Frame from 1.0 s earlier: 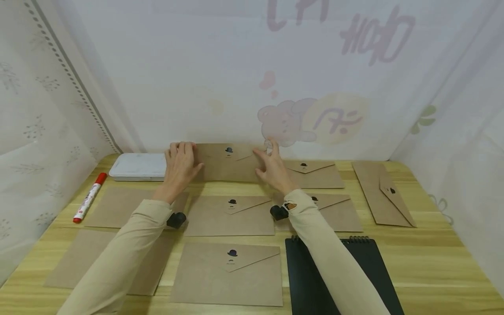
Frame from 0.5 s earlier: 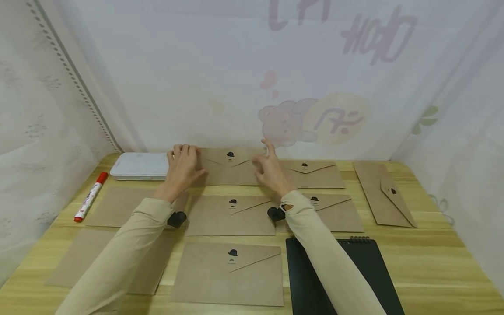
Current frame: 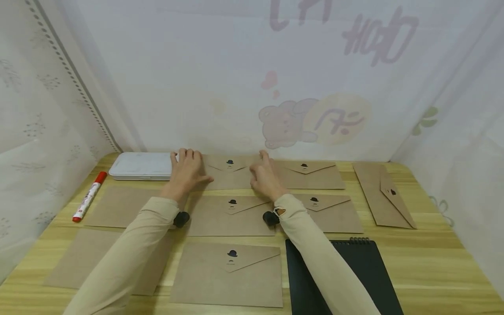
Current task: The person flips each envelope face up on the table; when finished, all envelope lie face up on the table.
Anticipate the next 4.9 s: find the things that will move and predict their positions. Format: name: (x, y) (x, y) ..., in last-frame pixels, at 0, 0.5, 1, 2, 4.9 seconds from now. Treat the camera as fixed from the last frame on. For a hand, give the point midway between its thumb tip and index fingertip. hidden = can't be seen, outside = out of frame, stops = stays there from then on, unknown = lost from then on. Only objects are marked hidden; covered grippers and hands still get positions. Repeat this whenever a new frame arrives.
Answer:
left hand: (199, 169) (201, 168) (203, 168) (46, 268) (45, 276)
right hand: (247, 174) (245, 177) (245, 173) (173, 239) (135, 270)

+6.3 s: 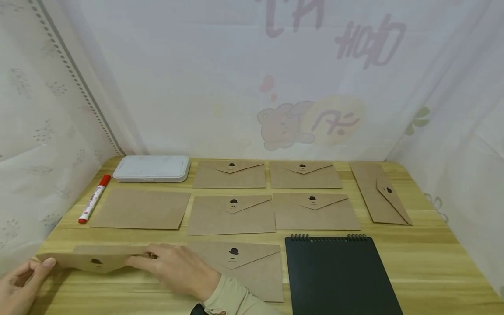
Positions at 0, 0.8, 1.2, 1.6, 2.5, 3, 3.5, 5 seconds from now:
brown envelope with hat print: (96, 261) (96, 253) (101, 259) (109, 265) (119, 262) stops
left hand: (37, 272) (37, 255) (55, 253) (70, 256) (65, 244) (108, 222) (123, 217) (110, 209)
right hand: (128, 267) (137, 246) (138, 256) (143, 263) (161, 258) (167, 220) (169, 221) (158, 202)

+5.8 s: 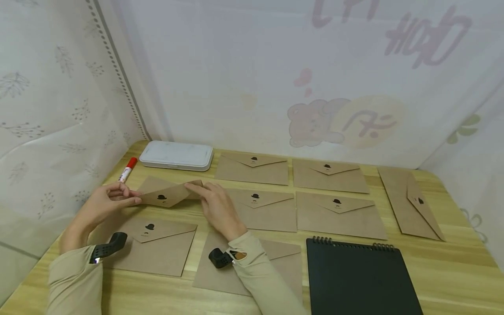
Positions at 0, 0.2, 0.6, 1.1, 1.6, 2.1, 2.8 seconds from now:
brown envelope with hat print: (166, 193) (166, 192) (167, 185) (167, 182) (163, 188) (163, 198) (164, 196)
left hand: (124, 201) (122, 197) (130, 183) (131, 175) (124, 181) (141, 190) (146, 191)
right hand: (186, 191) (187, 190) (192, 183) (191, 180) (190, 190) (187, 202) (193, 197)

